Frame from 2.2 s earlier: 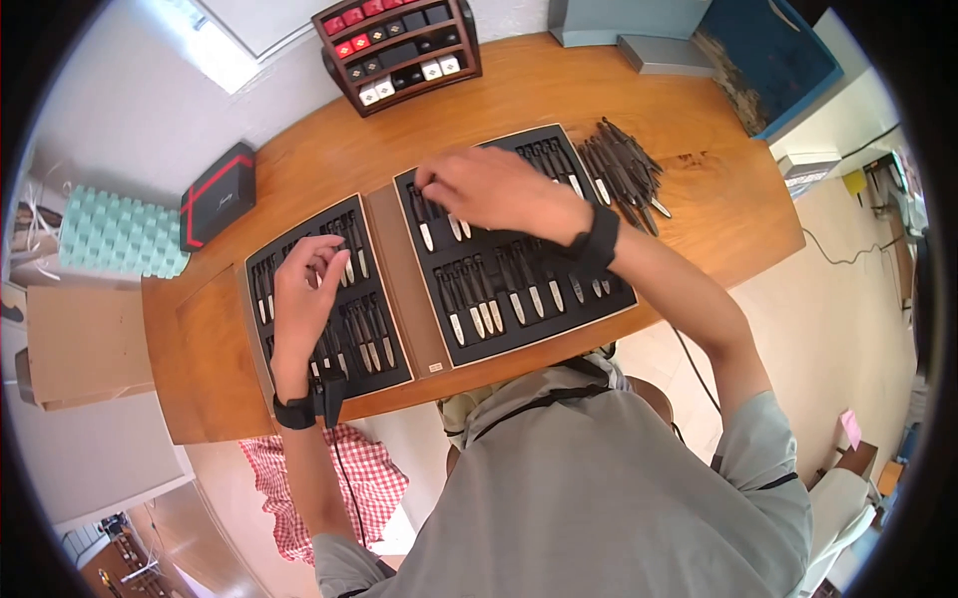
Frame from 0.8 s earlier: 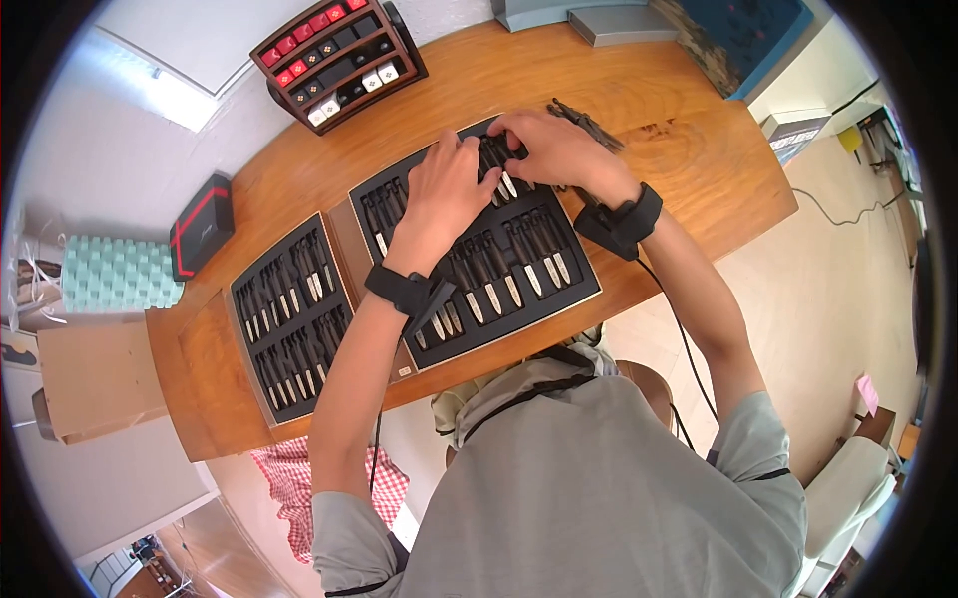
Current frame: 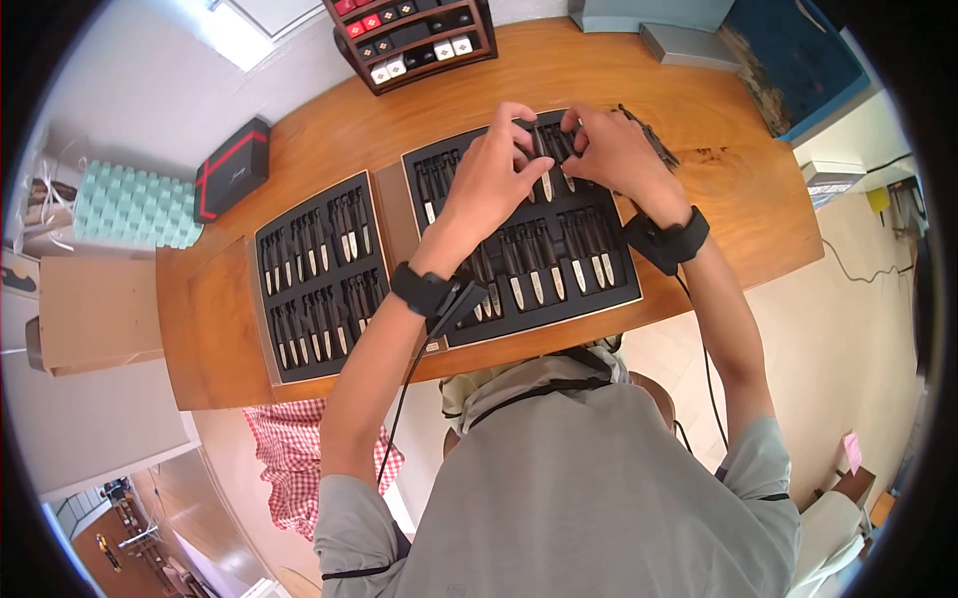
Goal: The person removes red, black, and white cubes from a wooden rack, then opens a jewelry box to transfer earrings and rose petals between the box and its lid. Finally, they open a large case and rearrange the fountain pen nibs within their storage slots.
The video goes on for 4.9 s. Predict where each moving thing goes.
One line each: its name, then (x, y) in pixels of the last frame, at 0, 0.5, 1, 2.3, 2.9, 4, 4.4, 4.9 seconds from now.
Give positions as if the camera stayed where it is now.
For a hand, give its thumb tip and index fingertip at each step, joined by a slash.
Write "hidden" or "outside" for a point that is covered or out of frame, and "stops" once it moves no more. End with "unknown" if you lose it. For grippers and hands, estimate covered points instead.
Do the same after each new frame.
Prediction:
dark pen nib section with silver tip: (542, 164) (338, 271) (323, 326) (345, 290) (347, 314) hidden hidden hidden
dark pen nib section with silver tip: (578, 149) (582, 152) (444, 240) (368, 305) hidden hidden hidden hidden
bunch of dark pen nib sections: (650, 141) (650, 141) (650, 141) (650, 141) (650, 141) (650, 141) (629, 129) (640, 128)
left hand: (550, 168)/(528, 121) (336, 269)/(310, 236) (316, 316)/(295, 296) (333, 287)/(325, 273) (375, 301)/(360, 281) (499, 129)/(513, 130) (467, 121)/(491, 121) (463, 120)/(494, 121)
right hand: (570, 166)/(573, 132) (588, 164)/(590, 137) (467, 242)/(440, 204) (369, 302)/(356, 280) (418, 282)/(396, 229) (614, 153)/(648, 107) (611, 126)/(613, 90) (621, 96)/(615, 72)

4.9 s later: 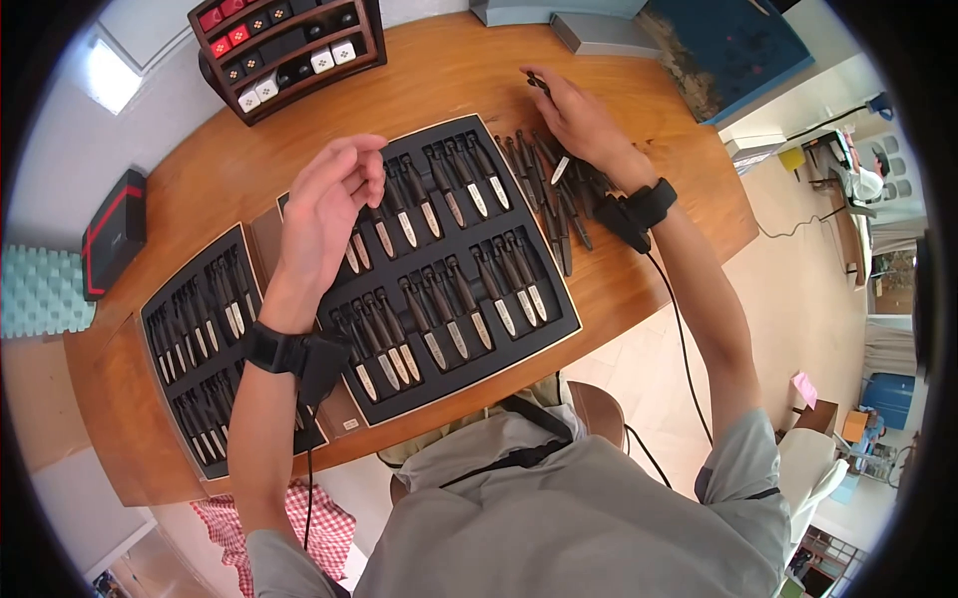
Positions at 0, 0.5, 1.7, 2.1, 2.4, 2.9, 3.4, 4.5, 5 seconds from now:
bunch of dark pen nib sections: (554, 127) (560, 102) (360, 189) (330, 215) (333, 201) (376, 174) (384, 187) (350, 192) (356, 190)
dark pen nib section with silver tip: hidden hidden (439, 122) (404, 168) (472, 126) (460, 181) (442, 192) stops
dark pen nib section with silver tip: hidden hidden (374, 146) (348, 172) (365, 148) (401, 122) (405, 136) (422, 190) (423, 196)
left hand: (342, 147)/(383, 142) (363, 150)/(400, 132) (367, 162)/(394, 176) (332, 185)/(359, 196) (333, 176)/(360, 188) (369, 148)/(405, 158) (377, 155)/(415, 175) (342, 153)/(375, 165) (353, 156)/(382, 170)
right hand: (533, 93)/(526, 67) outside (450, 76)/(429, 92) (400, 122)/(379, 145) (457, 98)/(442, 103) (442, 160)/(441, 145) (414, 148)/(412, 126) (412, 174)/(414, 152) (412, 185)/(424, 153)

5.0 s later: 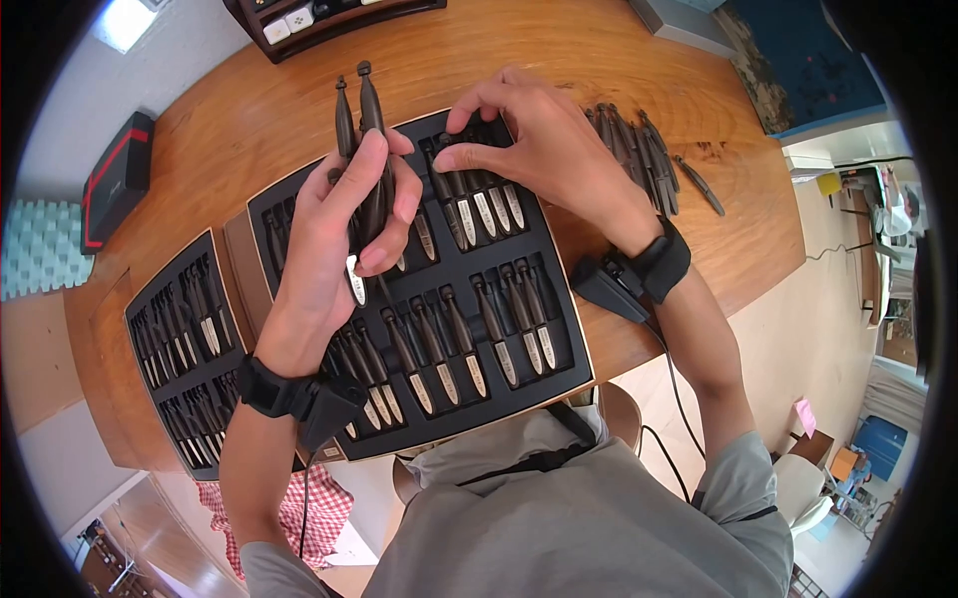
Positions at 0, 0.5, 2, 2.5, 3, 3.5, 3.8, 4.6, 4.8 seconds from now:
bunch of dark pen nib sections: (367, 176) (363, 180) (319, 187) (311, 181) (307, 179) (335, 193) (345, 205) (285, 196) (285, 194)
dark pen nib section with silver tip: hidden hidden (433, 121) (393, 219) (402, 226) stops
dark pen nib section with silver tip: hidden hidden (288, 126) (273, 118) (274, 117) (323, 108) (336, 131) (371, 227) (378, 239)
left hand: (363, 130)/(405, 150) (356, 135)/(405, 149) (296, 122)/(367, 109) (282, 108)/(349, 91) (262, 117)/(348, 90) (299, 112)/(387, 133) (309, 110)/(425, 128) (242, 130)/(297, 96) (243, 131)/(299, 95)
right hand: (444, 169)/(463, 126) (439, 183)/(449, 133) (460, 84)/(454, 74) (378, 200)/(375, 152) (386, 181)/(396, 139) (333, 85)/(326, 69) (335, 54)/(331, 44) (347, 196)/(346, 160) (343, 191)/(343, 155)

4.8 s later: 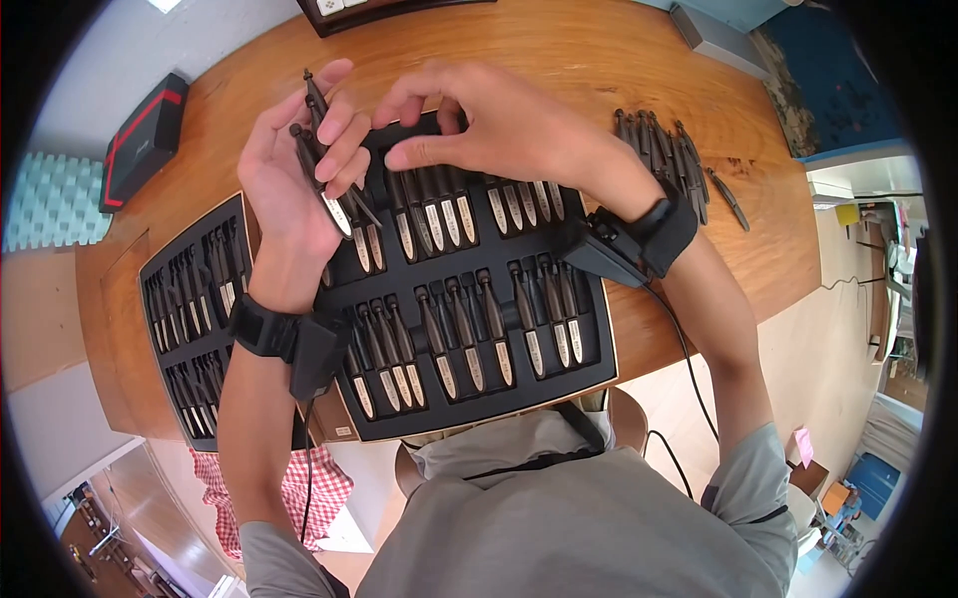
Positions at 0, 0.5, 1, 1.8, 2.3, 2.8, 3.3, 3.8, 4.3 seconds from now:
bunch of dark pen nib sections: (326, 161) (324, 164) (330, 167) (362, 174) (270, 173) (266, 189) (267, 194) (272, 196) (271, 205)
dark pen nib section with silver tip: (316, 100) (314, 106) (321, 107) (389, 109) (406, 85) (327, 233) (337, 240) stops
left hand: (291, 93)/(351, 65) (291, 96)/(345, 70) (303, 96)/(351, 71) (352, 82)/(416, 91) (263, 98)/(314, 53) (237, 124)/(276, 102) (250, 135)/(278, 102) (232, 122)/(276, 90) (246, 121)/(293, 87)
right hand: (388, 163)/(389, 129) (421, 210)/(419, 184) (419, 231)/(423, 196) (388, 57)/(383, 66) outside (320, 173)/(328, 166) (315, 202)/(324, 161) (322, 215)/(355, 150) (313, 169)/(340, 138)

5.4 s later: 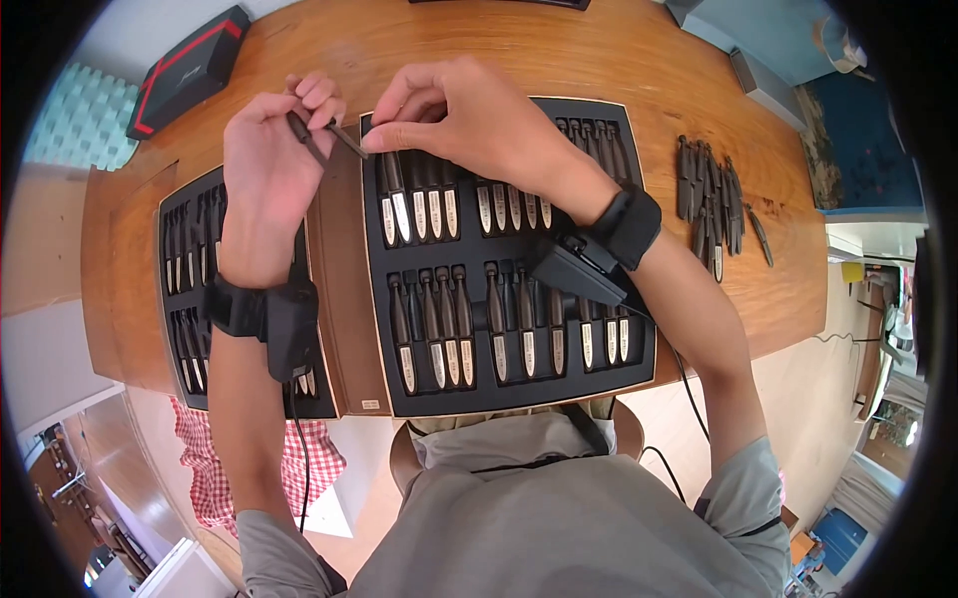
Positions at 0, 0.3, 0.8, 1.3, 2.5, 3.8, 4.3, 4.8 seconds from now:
bunch of dark pen nib sections: (319, 136) (332, 114) (337, 115) (364, 128) (350, 137) hidden hidden hidden
dark pen nib section with silver tip: hidden hidden hidden (381, 124) (416, 341) stops
dark pen nib section with silver tip: hidden hidden hidden hidden hidden (418, 134) (512, 307) (510, 335)
left hand: (290, 95)/(292, 82) (307, 77)/(309, 55) (316, 71)/(321, 48) (343, 69)/(340, 44) (334, 70)/(342, 46) (369, 52)/(423, 52) (364, 53)/(434, 50) (362, 60)/(435, 58)
right hand: (370, 151)/(387, 128) (386, 135)/(406, 115) (394, 152)/(395, 118) (380, 87)/(392, 77) (403, 304)/(415, 264) (420, 99)/(421, 60) (511, 288)/(507, 240) (514, 309)/(521, 266)

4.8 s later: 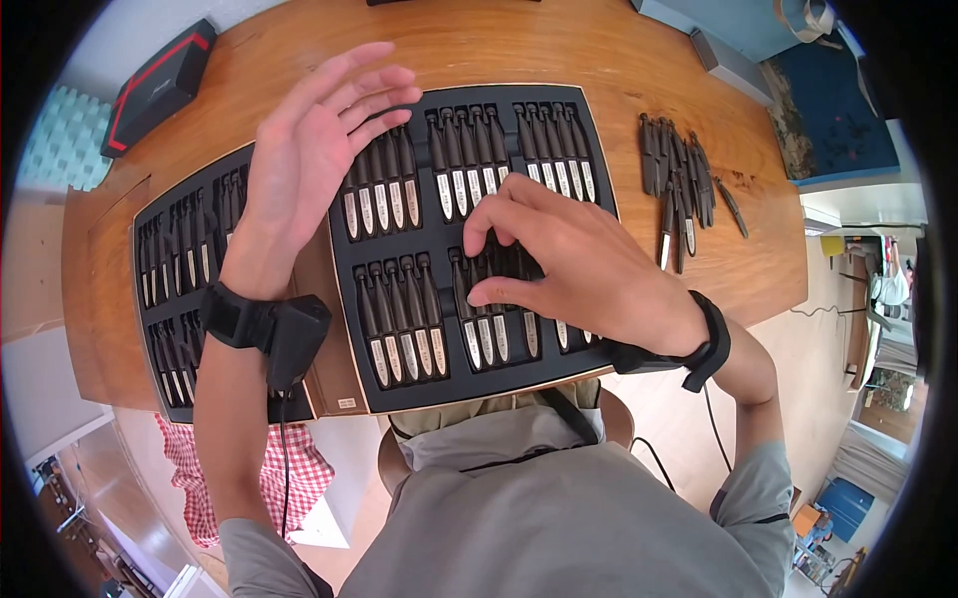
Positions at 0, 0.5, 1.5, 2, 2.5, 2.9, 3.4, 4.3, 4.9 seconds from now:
bunch of dark pen nib sections: (678, 167) (678, 167) (656, 123) (651, 78) (469, 98) (457, 131) (405, 126) (394, 133) (402, 135)
dark pen nib section with silver tip: hidden hidden hidden hidden hidden hidden (595, 96) (543, 209) (516, 306)
dark pen nib section with silver tip: hidden hidden hidden hidden hidden (412, 87) (394, 54) stops
left hand: (320, 58)/(391, 52) (322, 70)/(386, 55) (324, 70)/(386, 59) outside (472, 36)/(512, 64) (468, 43)/(505, 89) (436, 41)/(469, 67) (424, 44)/(454, 56) (434, 42)/(467, 62)
right hand: (483, 291)/(486, 247) (587, 232)/(612, 185) (662, 129)/(662, 88) (644, 37)/outside (483, 77)/(478, 10) (529, 70)/(495, 31) (579, 63)/(574, 33) (527, 197)/(526, 176) (514, 278)/(525, 238)

